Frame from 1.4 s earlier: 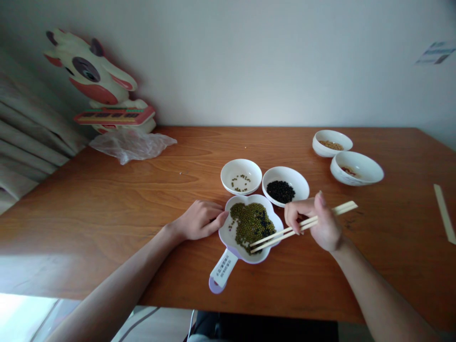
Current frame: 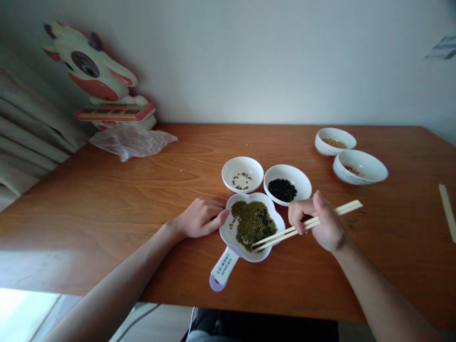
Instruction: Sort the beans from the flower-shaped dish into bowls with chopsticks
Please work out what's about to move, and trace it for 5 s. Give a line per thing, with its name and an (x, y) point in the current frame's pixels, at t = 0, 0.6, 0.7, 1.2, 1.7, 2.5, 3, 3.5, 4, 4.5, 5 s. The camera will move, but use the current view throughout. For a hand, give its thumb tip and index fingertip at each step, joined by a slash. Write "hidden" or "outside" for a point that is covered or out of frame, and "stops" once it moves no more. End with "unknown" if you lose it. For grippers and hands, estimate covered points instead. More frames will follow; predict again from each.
pair of wooden chopsticks: (308, 226) (310, 224) (309, 226) (309, 227) (309, 226) (309, 226) (325, 217) (363, 205) (331, 213) (327, 215) (327, 215)
right hand: (318, 194)/(302, 236) (329, 190)/(306, 234) (321, 194)/(303, 236) (317, 197)/(301, 238) (319, 195)/(302, 237) (317, 196)/(303, 237) (359, 183)/(319, 226) (437, 181)/(359, 206) (358, 189)/(312, 219) (346, 195)/(308, 220) (345, 194)/(308, 220)

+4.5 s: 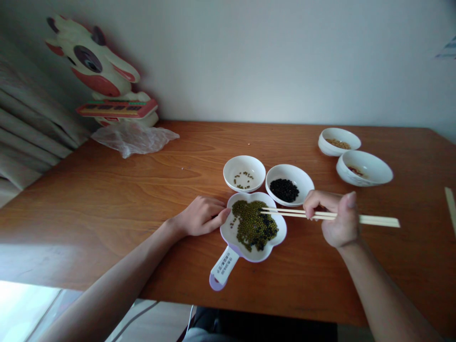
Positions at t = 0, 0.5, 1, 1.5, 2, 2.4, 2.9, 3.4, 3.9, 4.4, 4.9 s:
pair of wooden chopsticks: (331, 217) (331, 216) (330, 216) (329, 216) (324, 216) (323, 216) (325, 216) (333, 217) (369, 214) (313, 224) (315, 223)
right hand: (351, 197)/(311, 221) (351, 195)/(311, 221) (348, 194)/(311, 222) (349, 194)/(310, 221) (348, 194)/(307, 223) (345, 194)/(306, 223) (350, 192)/(309, 223) (362, 193)/(315, 224) (449, 214)/(351, 210) (327, 193)/(306, 238) (331, 194)/(306, 234)

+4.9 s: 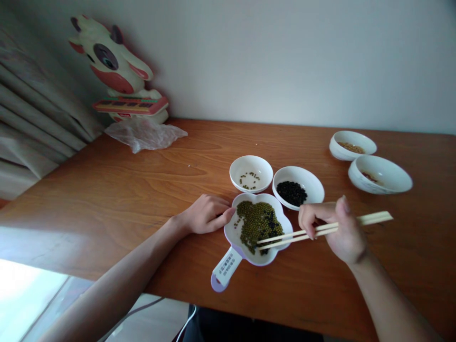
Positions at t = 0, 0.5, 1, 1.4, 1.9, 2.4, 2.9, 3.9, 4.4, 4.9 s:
pair of wooden chopsticks: (325, 230) (324, 234) (330, 228) (325, 230) (325, 235) (323, 233) (377, 222) (338, 219) (332, 218) (356, 221)
right hand: (345, 200)/(314, 241) (335, 205)/(311, 244) (356, 195)/(322, 239) (350, 199)/(316, 239) (341, 207)/(313, 246) (338, 204)/(312, 245) (444, 193)/(361, 227) (361, 194)/(316, 223) (353, 193)/(312, 221) (403, 199)/(331, 222)

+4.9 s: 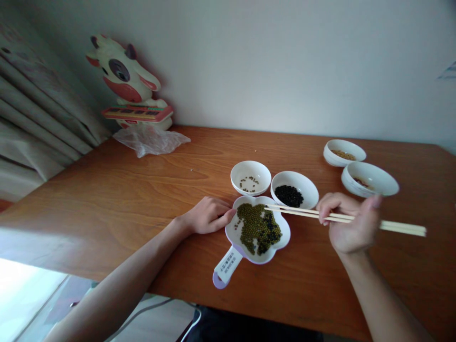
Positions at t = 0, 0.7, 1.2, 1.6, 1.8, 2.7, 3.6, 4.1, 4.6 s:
pair of wooden chopsticks: (346, 219) (368, 215) (322, 225) (318, 229) (318, 230) (331, 226) (308, 228) (303, 230) (301, 228)
right hand: (383, 198)/(324, 221) (443, 202)/(359, 217) (343, 197)/(312, 236) (339, 201)/(307, 239) (339, 202)/(307, 241) (364, 197)/(320, 236) (318, 208)/(290, 234) (313, 211)/(287, 233) (308, 209)/(285, 233)

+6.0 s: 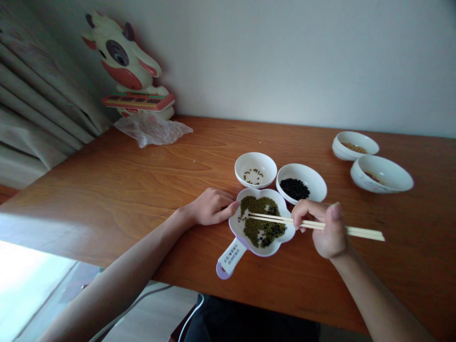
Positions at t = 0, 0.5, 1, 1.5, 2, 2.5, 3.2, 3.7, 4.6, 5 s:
pair of wooden chopsticks: (316, 225) (316, 226) (311, 224) (310, 225) (313, 227) (314, 225) (317, 226) (329, 227) (373, 210) (332, 226)
right hand: (333, 207)/(297, 230) (325, 207)/(296, 231) (325, 206)/(293, 228) (325, 208)/(290, 228) (320, 206)/(292, 231) (330, 206)/(295, 230) (332, 205)/(297, 231) (354, 207)/(306, 231) (437, 180)/(367, 214) (352, 197)/(318, 238)

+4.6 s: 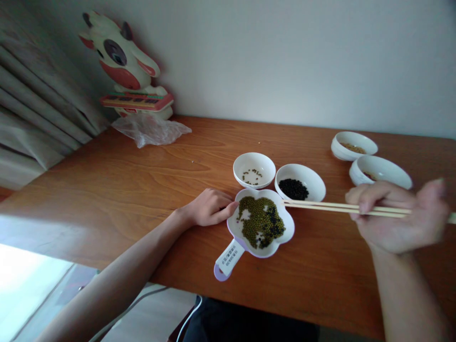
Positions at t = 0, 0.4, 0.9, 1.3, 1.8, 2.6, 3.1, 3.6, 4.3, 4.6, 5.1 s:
pair of wooden chopsticks: (371, 211) (330, 227) (331, 227) (329, 228) (331, 228) (366, 214) (340, 218) stops
right hand: (436, 181)/(365, 214) (351, 198)/(316, 239) (344, 198)/(316, 239) (344, 198)/(315, 239) (349, 198)/(317, 239) (441, 192)/(353, 215) (361, 196)/(315, 220) (357, 195)/(313, 219) (359, 195)/(313, 218) (356, 194)/(314, 219) (353, 194)/(314, 219)

